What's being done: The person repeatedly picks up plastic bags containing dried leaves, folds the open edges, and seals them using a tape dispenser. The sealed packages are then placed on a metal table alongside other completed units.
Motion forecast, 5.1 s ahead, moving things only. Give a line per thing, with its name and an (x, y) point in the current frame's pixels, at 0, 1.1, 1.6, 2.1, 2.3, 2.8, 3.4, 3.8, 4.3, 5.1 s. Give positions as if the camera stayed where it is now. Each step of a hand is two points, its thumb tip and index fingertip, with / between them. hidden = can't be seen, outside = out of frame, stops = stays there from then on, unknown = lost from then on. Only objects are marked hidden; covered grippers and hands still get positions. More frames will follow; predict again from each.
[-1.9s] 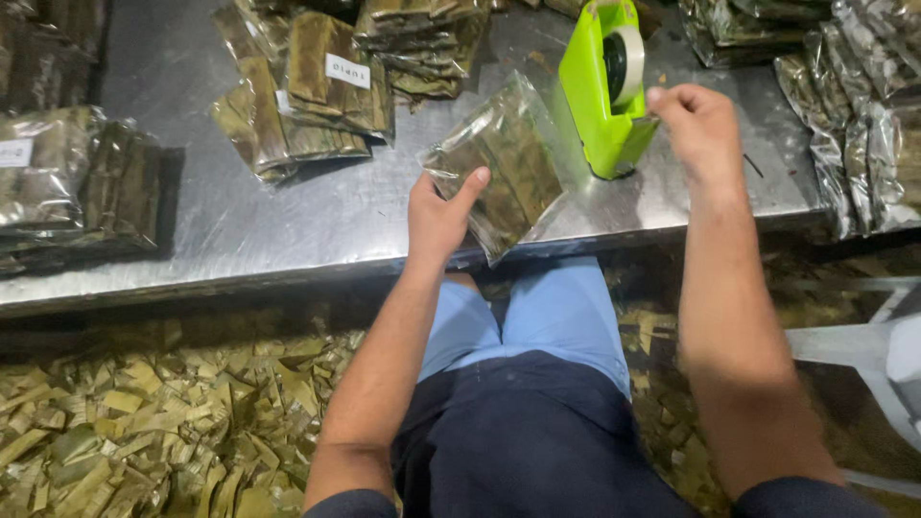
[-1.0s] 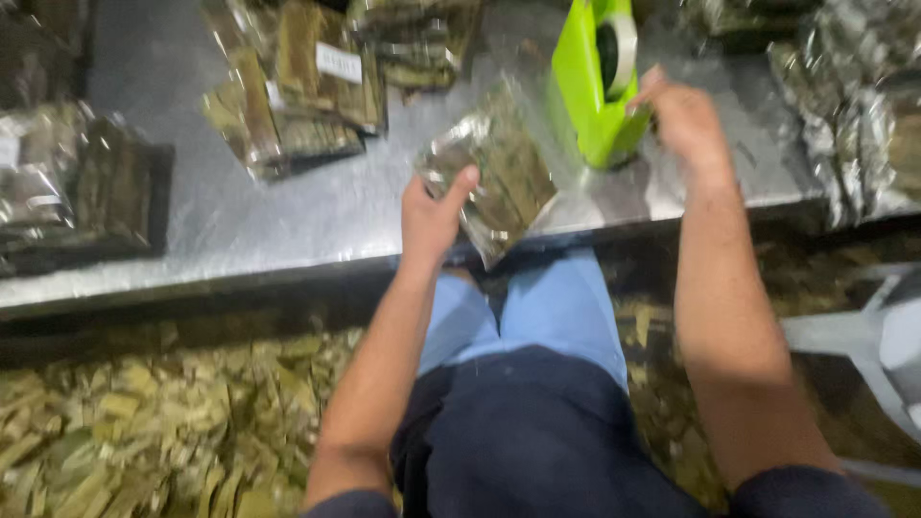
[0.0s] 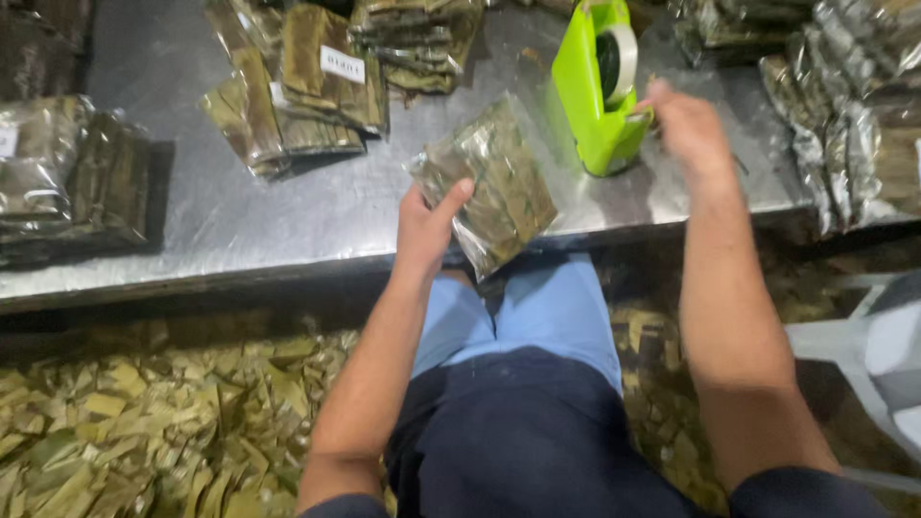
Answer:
clear plastic bag of leaf-wrapped packets: (485, 187) (536, 232) (539, 207) (526, 224) (516, 213) (512, 188) (566, 281) outside outside hidden
clear plastic bag of leaf-wrapped packets: (888, 161) (888, 161) (888, 161) (888, 161) (888, 161) (888, 161) (888, 161) (888, 161) outside (608, 214)
left hand: (467, 189)/(461, 174) (488, 213)/(507, 200) (490, 260)/(500, 216) (490, 234)/(493, 219) (482, 222)/(483, 205) (483, 212)/(481, 191) (517, 248)/(528, 234) outside (390, 39)/outside (576, 189)/(585, 174)
right hand: (659, 99)/(650, 116) (585, 210)/(529, 205) (591, 196)/(567, 185) (644, 101)/(644, 119) (630, 164)/(632, 175) (568, 226)/(572, 241) (589, 237)/(572, 239) (766, 240)/(773, 243) (865, 216)/(909, 180) (653, 206)/(644, 189)

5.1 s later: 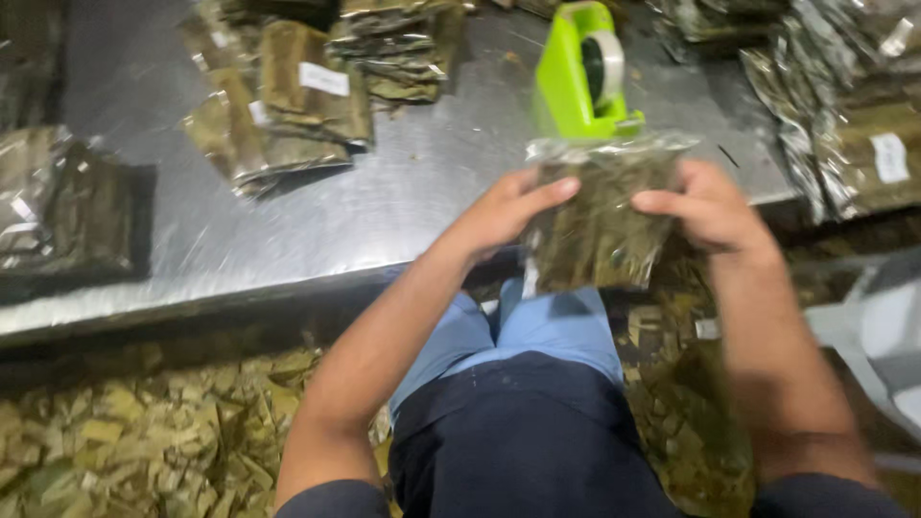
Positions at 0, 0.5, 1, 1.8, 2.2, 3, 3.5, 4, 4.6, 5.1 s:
clear plastic bag of leaf-wrapped packets: (602, 213) (489, 211) (491, 194) (492, 204) (487, 196) (489, 218) (486, 217) (487, 213) (482, 217) (483, 239)
left hand: (568, 186)/(576, 168) (470, 216)/(468, 197) (479, 194)/(471, 180) (480, 203)/(471, 184) (477, 207)/(468, 186) (464, 210)/(461, 196) (463, 208)/(459, 190) (459, 210)/(456, 185) (448, 212)/(446, 188) (442, 223)/(452, 200)
right hand: (646, 196)/(636, 179) (650, 86)/(639, 98) (591, 192)/(589, 199) (635, 96)/(631, 114) (612, 178)/(614, 192) (630, 136)/(631, 147) (618, 185)/(621, 198) (577, 205)/(586, 207) (619, 185)/(618, 197) (542, 228)/(563, 229)

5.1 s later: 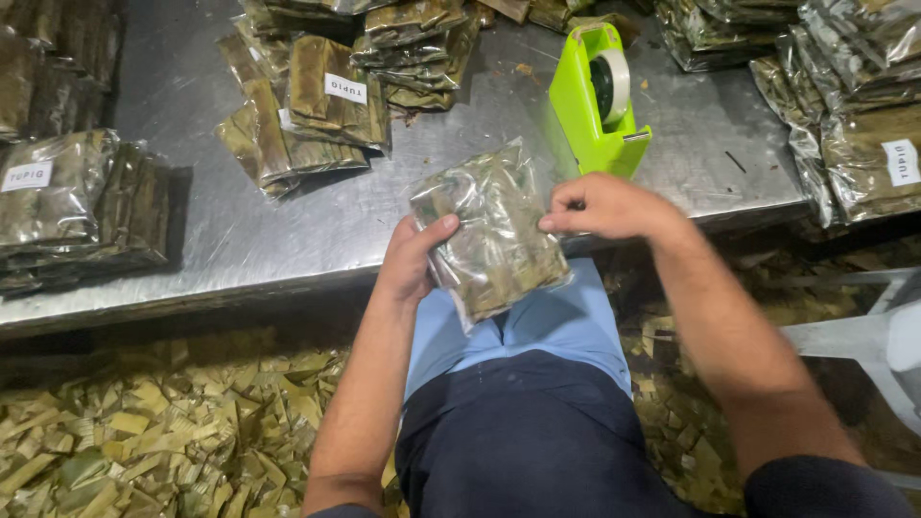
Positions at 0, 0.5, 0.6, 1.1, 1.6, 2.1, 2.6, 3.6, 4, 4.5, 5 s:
clear plastic bag of leaf-wrapped packets: (489, 235) (522, 256) (523, 254) (532, 241) (526, 244) (500, 214) (510, 224) outside outside stops
clear plastic bag of leaf-wrapped packets: (878, 165) (878, 165) (878, 165) (878, 165) (878, 165) (878, 165) (878, 165) (878, 165) (878, 165) (916, 161) (777, 238)
left hand: (452, 222)/(462, 201) (470, 235)/(493, 220) (471, 238)/(496, 226) (461, 279)/(492, 242) (498, 260)/(494, 233) (491, 238)/(480, 213) (480, 249)/(479, 221) outside (356, 64)/outside (382, 103)/(367, 57) (616, 245)/(615, 176)
right hand: (549, 230)/(570, 230) (565, 233)/(504, 227) (561, 228)/(501, 221) (574, 225)/(551, 224) (646, 111)/(645, 126) (599, 230)/(603, 245) (552, 270)/(547, 251) (745, 227)/(783, 196) (826, 195)/(910, 159) (849, 153)/(895, 127) (824, 222)/(818, 186)

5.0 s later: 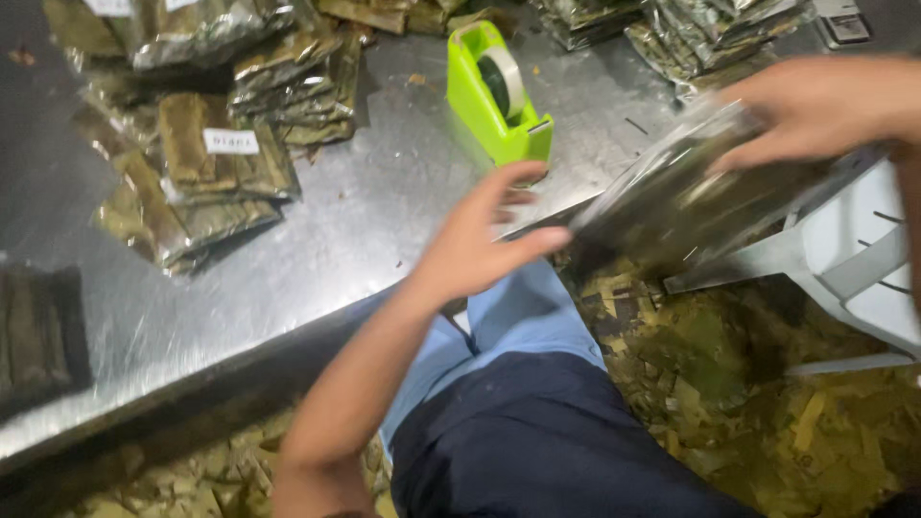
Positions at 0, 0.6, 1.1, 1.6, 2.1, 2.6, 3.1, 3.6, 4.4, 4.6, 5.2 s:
clear plastic bag of leaf-wrapped packets: (691, 194) (440, 250) (446, 252) (430, 226) (424, 236) (432, 240) (408, 240) (419, 224) (426, 221) (425, 218) (417, 238)
left hand: (545, 243)/(529, 178) (420, 257)/(424, 238) (427, 252)/(423, 235) (420, 231)/(412, 221) (410, 238)/(409, 231) (411, 234)/(408, 224) (388, 237)/(386, 222) (400, 234)/(388, 249) (427, 206)/(412, 205) (421, 224)/(393, 227) (417, 273)/(435, 274)
right hand: (726, 171)/(714, 138) (480, 234)/(471, 209) (544, 100)/(544, 113) (519, 220)/(521, 226) (541, 151)/(550, 152) (541, 197)/(543, 205) (499, 235)/(509, 240) (493, 224)/(497, 243) (436, 214)/(462, 209) (445, 218)/(477, 197) (463, 236)/(469, 189)

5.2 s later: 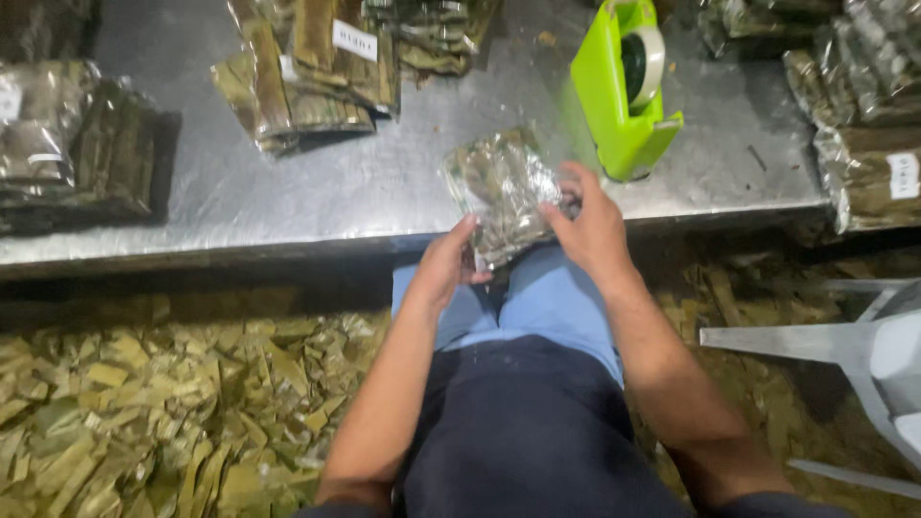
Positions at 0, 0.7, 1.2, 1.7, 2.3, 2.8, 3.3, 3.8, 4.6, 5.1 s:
clear plastic bag of leaf-wrapped packets: (504, 194) (525, 230) (519, 215) (519, 203) (509, 207) (516, 218) (544, 235) (540, 215) (537, 233) (523, 208)
left hand: (486, 229)/(500, 238) (494, 242)/(502, 222) (503, 233)/(497, 209) (512, 220)/(504, 199) (497, 218)/(488, 195) (492, 223)/(491, 199) (505, 234)/(526, 227) (480, 247)/(504, 224) (515, 238)/(513, 220) (501, 220)/(504, 200)
right hand: (546, 209)/(570, 165) (569, 247)/(566, 207) (677, 118)/(673, 135) (573, 221)/(582, 233) (674, 128)/(671, 138) (584, 226)/(595, 227) (603, 237)/(545, 217) (608, 236)/(580, 214) (664, 156)/(665, 172) (581, 236)/(587, 247)

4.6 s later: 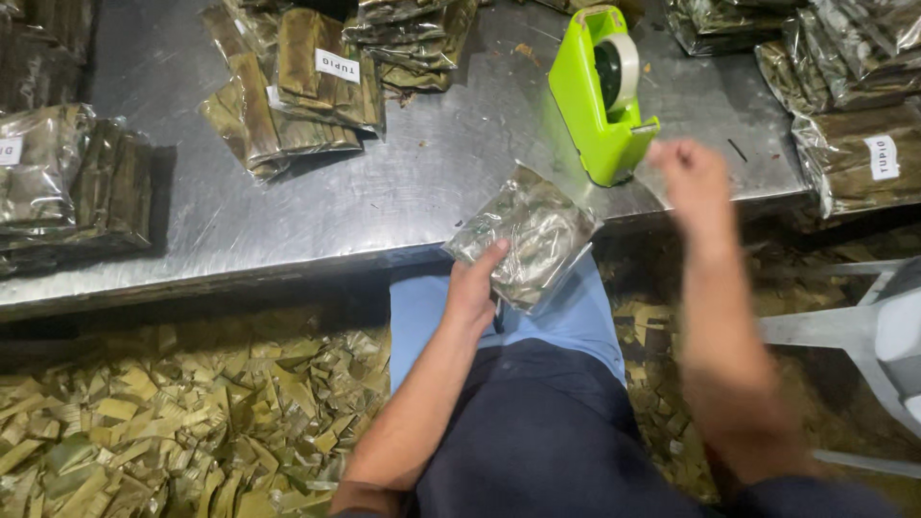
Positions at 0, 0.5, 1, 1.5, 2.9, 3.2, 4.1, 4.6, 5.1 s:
clear plastic bag of leaf-wrapped packets: (524, 237) (508, 214) (562, 288) (496, 225) (502, 222) (503, 223) (494, 218) (511, 240) (528, 245)
left hand: (502, 244)/(500, 225) (486, 228)/(488, 207) (511, 270)/(527, 253) (472, 240)/(478, 212) (489, 237)/(485, 210) (495, 230)/(488, 204) (488, 233)/(481, 208) (491, 243)/(493, 215) (490, 250)/(517, 231)
right hand: (644, 152)/(647, 168) (567, 237)/(575, 248) (604, 232)/(569, 229) (583, 222)/(585, 208) (654, 99)/(648, 119) (617, 207)/(620, 222) (656, 129)/(654, 147) (573, 244)/(592, 243) (586, 261)/(547, 246)

